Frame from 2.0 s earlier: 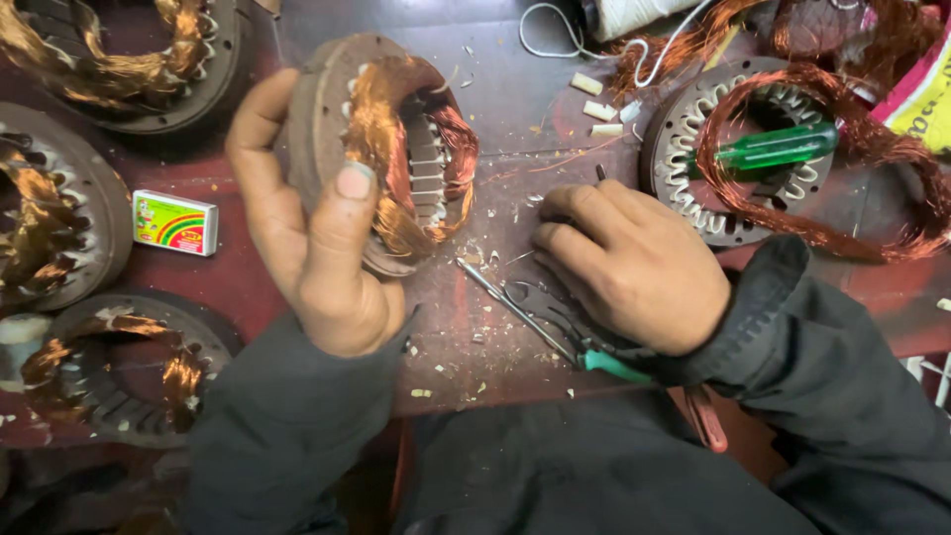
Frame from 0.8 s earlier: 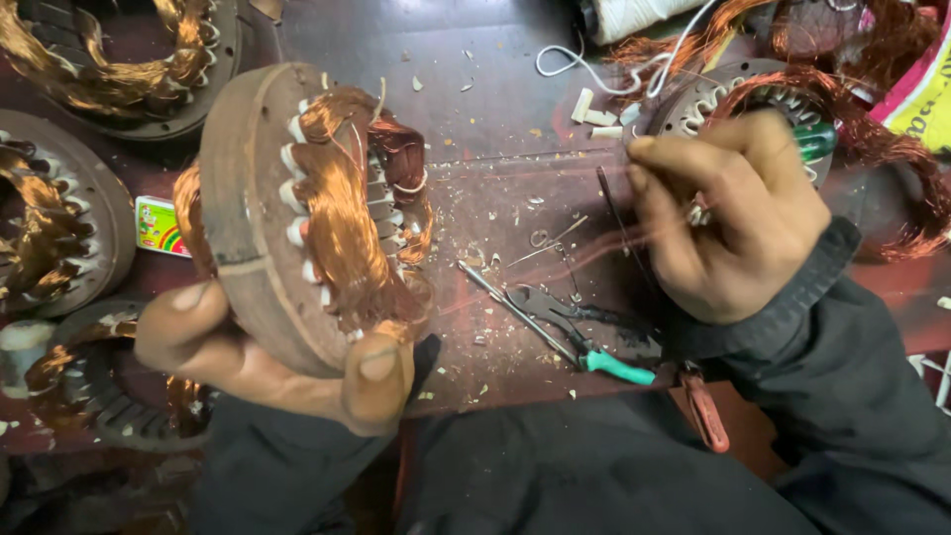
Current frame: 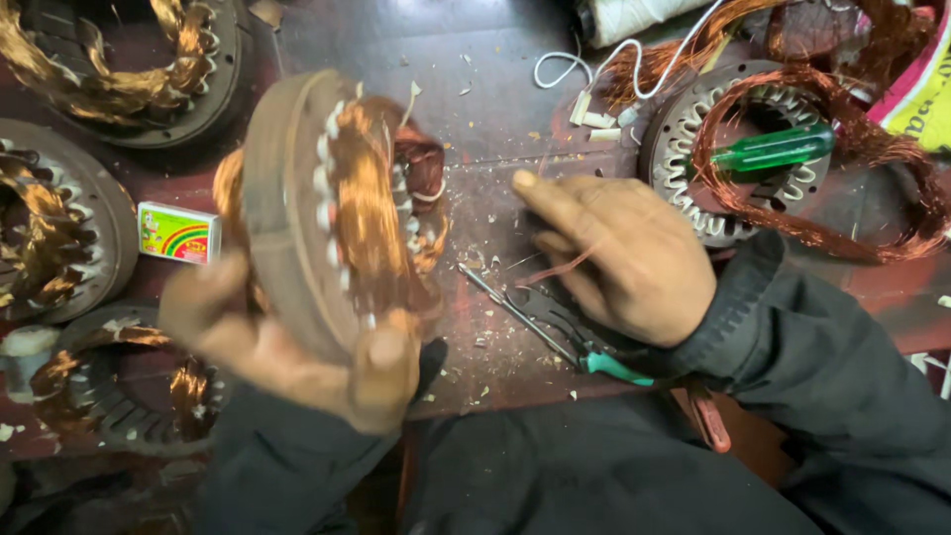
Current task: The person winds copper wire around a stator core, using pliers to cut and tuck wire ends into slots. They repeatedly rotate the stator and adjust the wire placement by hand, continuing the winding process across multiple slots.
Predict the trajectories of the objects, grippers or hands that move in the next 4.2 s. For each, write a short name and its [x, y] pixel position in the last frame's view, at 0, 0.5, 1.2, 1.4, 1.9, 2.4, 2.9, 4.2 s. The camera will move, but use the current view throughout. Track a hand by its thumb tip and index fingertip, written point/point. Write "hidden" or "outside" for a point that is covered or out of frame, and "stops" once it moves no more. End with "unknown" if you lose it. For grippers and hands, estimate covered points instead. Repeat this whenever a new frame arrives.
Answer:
copper-wound stator core: [333, 220] [399, 172] [442, 193] [431, 191] [415, 171] [438, 173] [419, 152] [448, 184]
left hand: [392, 313]/[255, 267] [416, 239]/[313, 160] [352, 216]/[357, 138] [349, 216]/[349, 135] [381, 222]/[327, 127] [448, 234]/[352, 88] [383, 189]/[290, 65] [446, 237]/[365, 109]
right hand: [547, 248]/[527, 182] [576, 256]/[556, 229] [630, 247]/[597, 233] [612, 263]/[592, 260] [577, 286]/[540, 241] [577, 270]/[588, 252] [575, 271]/[566, 238] [526, 258]/[520, 230]

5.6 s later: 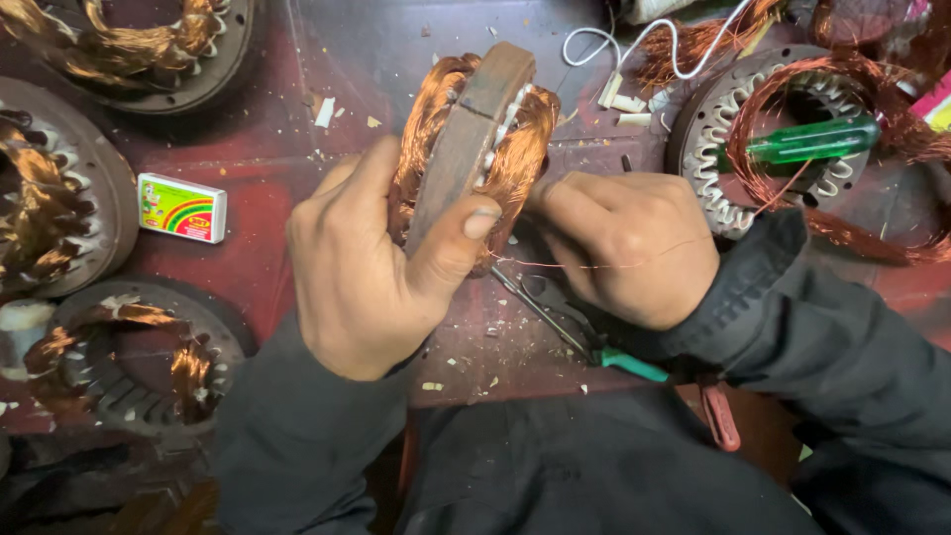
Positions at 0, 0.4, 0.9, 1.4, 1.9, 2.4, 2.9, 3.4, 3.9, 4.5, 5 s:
copper-wound stator core: [473, 156] [458, 140] [449, 130] [447, 134] [436, 133] [442, 129] [454, 147] [461, 155] [462, 150] stops
left hand: [500, 204]/[410, 182] [471, 189]/[437, 145] [436, 169]/[417, 162] [432, 158]/[425, 135] [436, 155]/[423, 151] [444, 163]/[417, 166] [457, 187]/[425, 174] [461, 200]/[471, 154] [456, 200]/[466, 162] [457, 184]/[472, 139] [467, 184]/[476, 148]
right hand: [547, 231]/[542, 206] [512, 227]/[514, 185] [545, 228]/[520, 189] [528, 211]/[503, 175] [517, 199]/[487, 157] [520, 197]/[521, 183] [521, 224]/[511, 209] [533, 233]/[520, 213] [545, 244]/[514, 214] [556, 229]/[517, 193] [556, 222]/[503, 185]

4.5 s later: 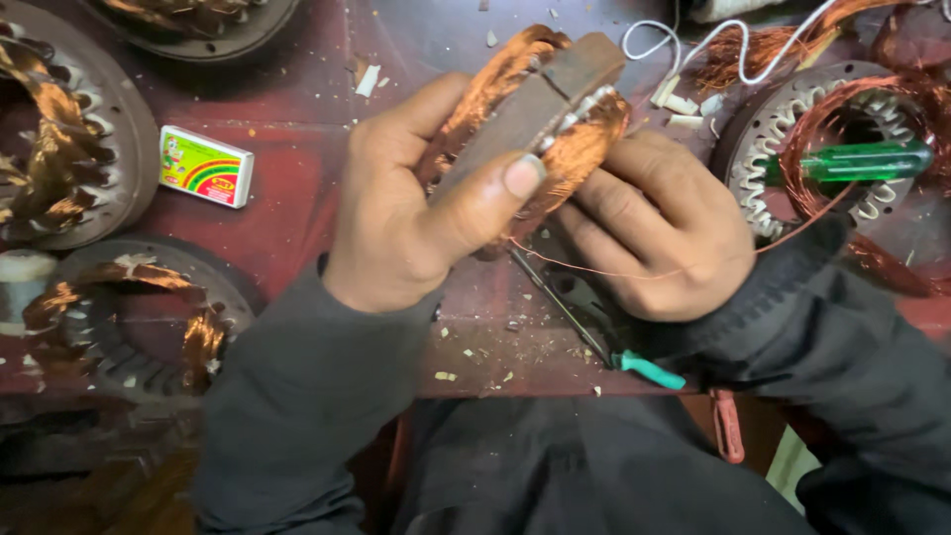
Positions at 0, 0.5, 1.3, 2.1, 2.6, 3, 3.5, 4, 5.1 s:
copper-wound stator core: [529, 128] [532, 123] [520, 147] [588, 167] [583, 169] [567, 147] [579, 164] [609, 132] [608, 114]
left hand: [528, 166]/[538, 121] [537, 167]/[539, 131] [515, 196]/[444, 54] [663, 186]/[601, 39] [648, 163]/outside [603, 140]/outside [612, 108]/outside [651, 170]/outside [641, 154]/outside
right hand: [602, 226]/[569, 184] [603, 218]/[557, 173] [601, 250]/[575, 229] [619, 267]/[605, 245] [582, 269]/[581, 248] [574, 263]/[581, 247] [571, 276]/[562, 247] [639, 272]/[669, 239] [631, 211]/[628, 175]

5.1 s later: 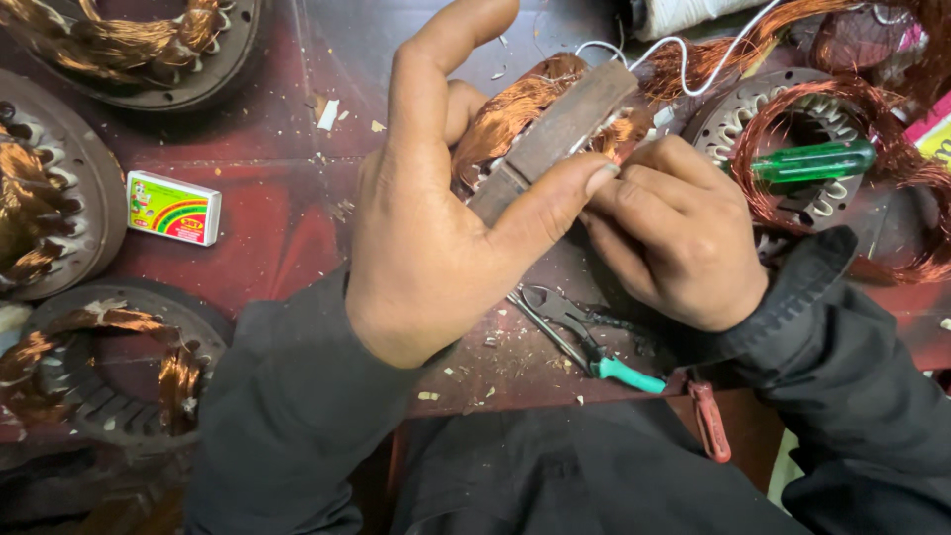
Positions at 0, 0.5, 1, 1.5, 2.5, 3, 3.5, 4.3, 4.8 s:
copper-wound stator core: [550, 134] [532, 130] [529, 127] [545, 122] [542, 132] [547, 125] [542, 134] [537, 165] [542, 188]
left hand: [585, 168]/[480, 16] [563, 140]/[474, 8] [549, 132]/[470, 15] [567, 146]/[536, 67] [552, 154]/[532, 81] [557, 160]/[540, 92] [550, 144]/[530, 80] [578, 182]/[546, 107] [594, 220]/[550, 131]
right hand: [595, 220]/[587, 186] [574, 208]/[574, 180] [604, 227]/[588, 204] [588, 204]/[577, 179] [610, 226]/[577, 186] [591, 209]/[579, 182] [590, 210]/[569, 181] [580, 323]/[618, 296] [583, 374]/[587, 329]

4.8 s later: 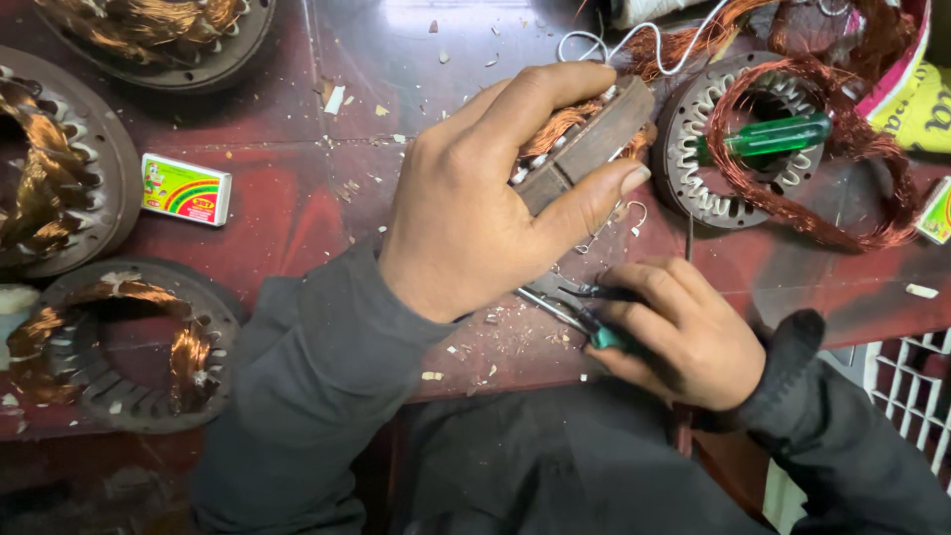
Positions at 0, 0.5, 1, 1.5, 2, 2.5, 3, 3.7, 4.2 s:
copper-wound stator core: [582, 146] [582, 131] [580, 141] [580, 122] [588, 140] [590, 133] [587, 139] [589, 140] [585, 130]
teal-handled pliers: [591, 309] [599, 294] [581, 292] [674, 302] [639, 216] [631, 209] [629, 216] [628, 220] [616, 214]
left hand: [631, 174]/[591, 90] [626, 154]/[586, 76] [612, 120]/[586, 70] [623, 137]/[586, 69] [635, 155]/[600, 81] [630, 149]/[593, 81] [632, 154]/[594, 82] [626, 160]/[593, 84] [624, 155]/[588, 79]
right hand: [600, 352]/[603, 306] [605, 337]/[621, 302] [591, 310]/[614, 284] [652, 308]/[689, 283] [653, 243]/[652, 197] [649, 251]/[646, 191] [638, 251]/[649, 209] [633, 248]/[645, 216] [629, 244]/[641, 214]

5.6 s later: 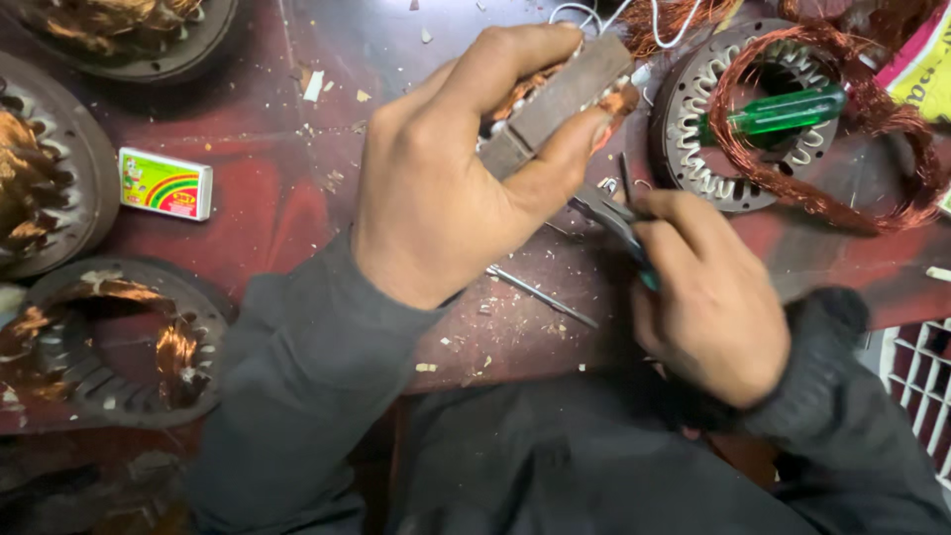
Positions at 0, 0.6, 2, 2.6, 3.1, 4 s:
copper-wound stator core: [559, 104] [561, 145] [494, 77] [489, 71] [512, 113] [542, 131]
teal-handled pliers: [618, 226] [656, 275] hidden [664, 258] hidden hidden
left hand: [590, 120]/[556, 54] [590, 212]/[574, 109] [533, 90]/outside [505, 84]/outside [538, 147]/[539, 43] [559, 144]/[578, 63]
right hand: [640, 278]/[632, 224] [694, 332]/[671, 270] [551, 178]/[589, 130] [541, 91]/[551, 114] [532, 194]/[560, 171] [513, 213]/[531, 165]

